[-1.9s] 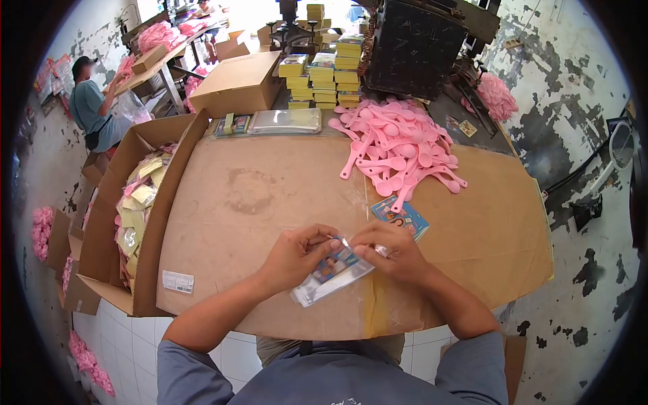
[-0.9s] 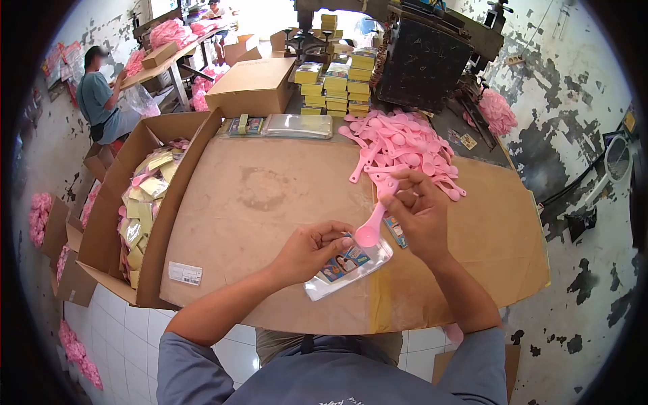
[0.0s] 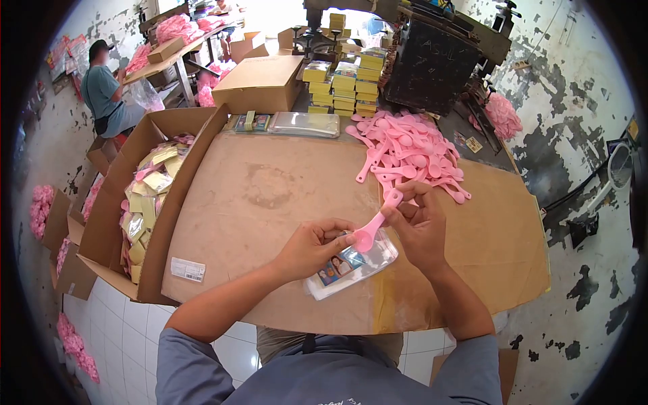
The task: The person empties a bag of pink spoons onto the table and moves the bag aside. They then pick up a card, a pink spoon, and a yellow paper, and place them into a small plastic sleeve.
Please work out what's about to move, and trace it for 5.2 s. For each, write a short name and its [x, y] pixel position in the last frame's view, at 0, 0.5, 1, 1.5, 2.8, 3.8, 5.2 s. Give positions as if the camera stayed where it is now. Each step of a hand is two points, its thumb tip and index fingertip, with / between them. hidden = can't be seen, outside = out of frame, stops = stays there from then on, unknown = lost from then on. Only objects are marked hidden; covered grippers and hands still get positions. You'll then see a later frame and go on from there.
blue picture card with yellow back: [340, 263] [337, 265] [329, 261] [319, 275] [338, 269] [347, 259] [360, 248]
clear plastic sleeve: [343, 260] [342, 262] [337, 259] [323, 272] [338, 266] [346, 254] [360, 246]
pink plastic spoon: [377, 221] [368, 231] [349, 246] [320, 274] hidden hidden [356, 271]
left hand: [353, 237]/[357, 231] [351, 235]/[356, 238] [348, 233]/[351, 232] [344, 225]/[360, 231] [347, 249]/[347, 225] [345, 230]/[351, 219] [338, 232]/[348, 223]
right hand: [387, 209]/[399, 187] [382, 218]/[390, 207] [362, 242]/[372, 234] [350, 249]/[344, 243] [360, 226]/[360, 219] [508, 204]/[506, 196] [380, 229]/[373, 224]

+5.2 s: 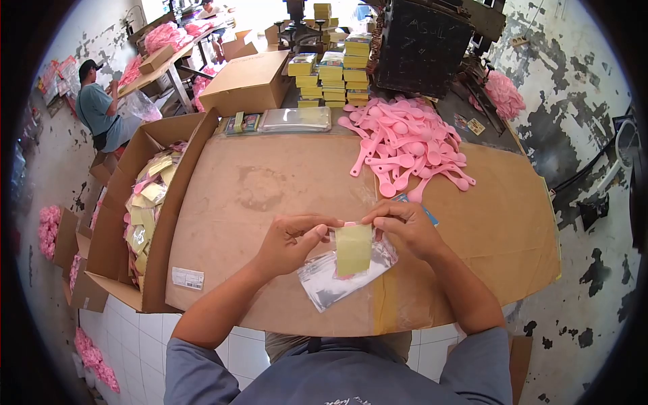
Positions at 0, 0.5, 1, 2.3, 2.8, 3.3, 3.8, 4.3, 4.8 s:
blue picture card with yellow back: [353, 249] [351, 249] [302, 183] hidden hidden hidden hidden hidden hidden
clear plastic sleeve: [353, 247] [351, 247] [301, 182] hidden hidden hidden hidden hidden hidden
pink plastic spoon: [347, 275] [344, 276] [312, 217] hidden hidden hidden hidden hidden hidden
blue picture card with yellow back: hidden hidden hidden [406, 206] [376, 258] [382, 221] [357, 251] [342, 252] [328, 250]
clear plastic sleeve: hidden hidden [343, 273] [343, 263] [326, 253] [334, 252] [333, 263] [340, 256] [329, 248]
left hand: [328, 234]/[338, 224] [334, 230]/[335, 216] [278, 186]/[287, 185] [335, 244]/[335, 239] [319, 224]/[326, 218] [342, 237]/[344, 239] [347, 250]/[349, 245] [345, 247]/[345, 241] [335, 231]/[336, 223]
right hand: [374, 227]/[366, 222] [366, 226]/[361, 213] [383, 219]/[376, 199] [426, 199]/[429, 193] [377, 254]/[374, 247] [387, 217]/[390, 204] [367, 246]/[361, 231] [362, 245]/[363, 240] [382, 183]/[383, 176]

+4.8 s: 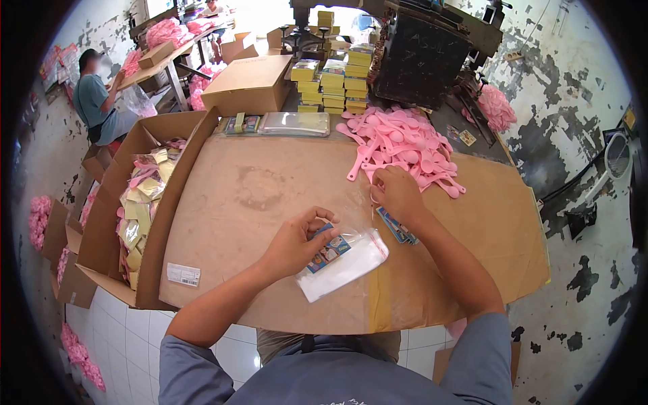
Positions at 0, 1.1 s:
pink plastic spoon: [373, 177] [358, 198]
right hand: [378, 187]/[379, 181] [370, 180]/[371, 158]

